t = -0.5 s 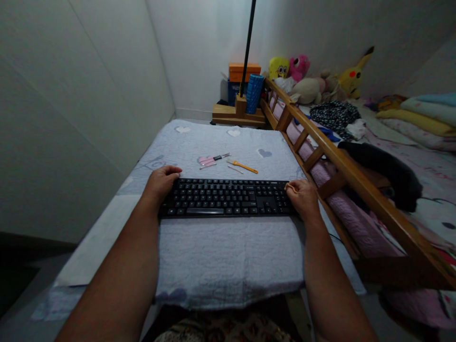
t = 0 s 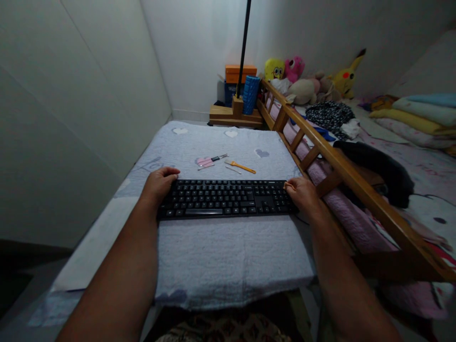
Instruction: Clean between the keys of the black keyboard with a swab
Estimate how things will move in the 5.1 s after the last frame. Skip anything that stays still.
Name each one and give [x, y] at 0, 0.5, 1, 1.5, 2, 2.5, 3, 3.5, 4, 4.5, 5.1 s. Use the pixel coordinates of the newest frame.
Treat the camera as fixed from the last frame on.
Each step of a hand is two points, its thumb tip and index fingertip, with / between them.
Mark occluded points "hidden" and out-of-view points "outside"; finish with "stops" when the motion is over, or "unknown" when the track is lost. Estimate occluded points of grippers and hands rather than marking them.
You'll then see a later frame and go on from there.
small yellow cleaning swab: [286, 184] [287, 186] [281, 190] [293, 189] [288, 189] [291, 185] [289, 186] [290, 185] [290, 187] [292, 193] [296, 202]
right hand: [288, 185]/[285, 187] [289, 187]/[285, 188] [282, 191]/[278, 192] [294, 190]/[290, 192] [291, 190]/[286, 192] [293, 186]/[289, 187] [292, 188]/[287, 188] [293, 188]/[288, 187] [293, 189]/[287, 189] [295, 195]/[290, 196] [299, 202]/[295, 205]

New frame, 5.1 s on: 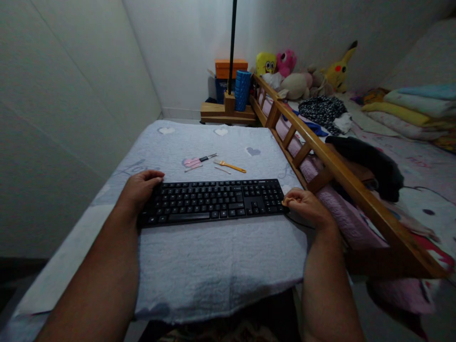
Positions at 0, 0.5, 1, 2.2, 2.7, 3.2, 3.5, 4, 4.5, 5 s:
small yellow cleaning swab: [285, 202] [285, 200] [290, 210] [283, 185] [274, 183] [278, 195] [280, 201] [282, 208] [279, 197] [281, 192]
right hand: [288, 203]/[284, 205] [286, 200]/[283, 202] [291, 210]/[289, 214] [285, 186]/[281, 187] [276, 185]/[270, 187] [281, 195]/[276, 199] [281, 200]/[278, 205] [285, 208]/[282, 213] [280, 197]/[277, 201] [283, 192]/[281, 195]

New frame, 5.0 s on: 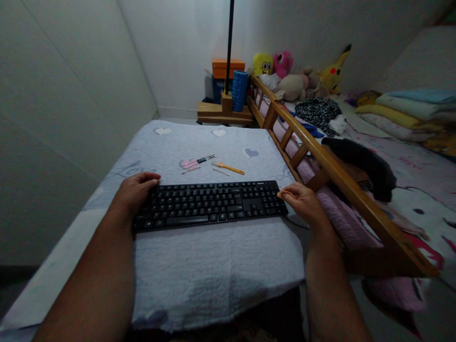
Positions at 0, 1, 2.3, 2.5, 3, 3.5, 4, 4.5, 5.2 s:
small yellow cleaning swab: [280, 195] [268, 185] [268, 195] [268, 194] [267, 189] [268, 195] [269, 199] [271, 204] [269, 194]
right hand: [282, 194]/[279, 197] [270, 186]/[265, 189] [273, 195]/[267, 197] [272, 194]/[267, 196] [270, 190]/[265, 192] [272, 196]/[267, 198] [272, 199]/[268, 201] [273, 205]/[270, 206] [272, 195]/[268, 198]

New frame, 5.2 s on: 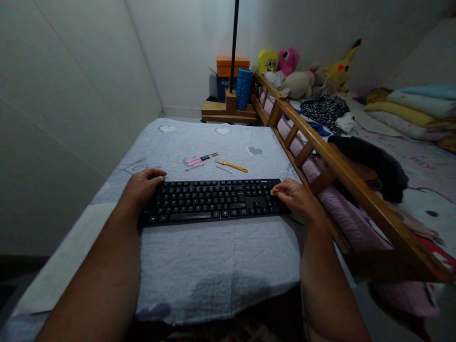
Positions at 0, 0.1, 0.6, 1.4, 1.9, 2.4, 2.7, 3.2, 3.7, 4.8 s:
small yellow cleaning swab: [273, 192] [273, 194] [276, 202] [276, 200] [276, 198] [277, 206] [279, 210] [268, 184] [267, 189] [267, 189]
right hand: [276, 192]/[272, 196] [276, 194]/[273, 198] [278, 201]/[276, 205] [278, 200]/[276, 204] [279, 198]/[274, 201] [278, 206]/[277, 210] [280, 209]/[280, 214] [271, 186]/[265, 187] [270, 189]/[265, 192] [270, 188]/[266, 191]

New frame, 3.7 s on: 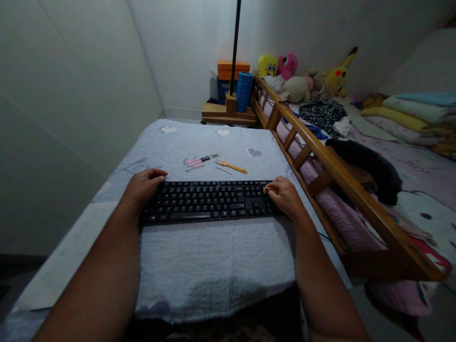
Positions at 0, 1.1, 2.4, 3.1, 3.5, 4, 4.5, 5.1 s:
small yellow cleaning swab: [266, 190] [266, 189] [265, 186] [266, 192] [267, 195] [268, 199] [269, 204] [273, 209]
right hand: [269, 190]/[264, 192] [269, 189]/[265, 192] [268, 188]/[263, 189] [270, 192]/[265, 196] [270, 195]/[265, 198] [270, 199]/[266, 203] [272, 204]/[268, 208] [275, 208]/[273, 213]

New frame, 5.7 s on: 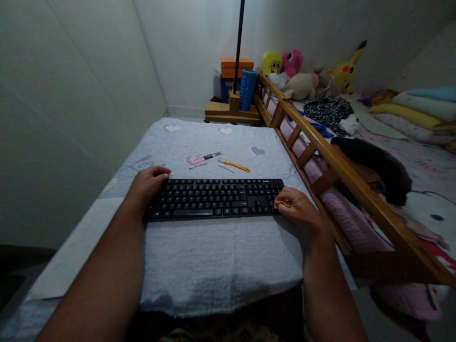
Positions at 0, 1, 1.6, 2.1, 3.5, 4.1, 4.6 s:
small yellow cleaning swab: [276, 205] [274, 207] [280, 209] [283, 207] [294, 198] [285, 189] [284, 186]
right hand: [280, 205]/[275, 208] [276, 208]/[273, 211] [284, 208]/[280, 212] [286, 206]/[282, 209] [294, 200]/[294, 203] [286, 188]/[285, 191] [284, 186]/[281, 189]

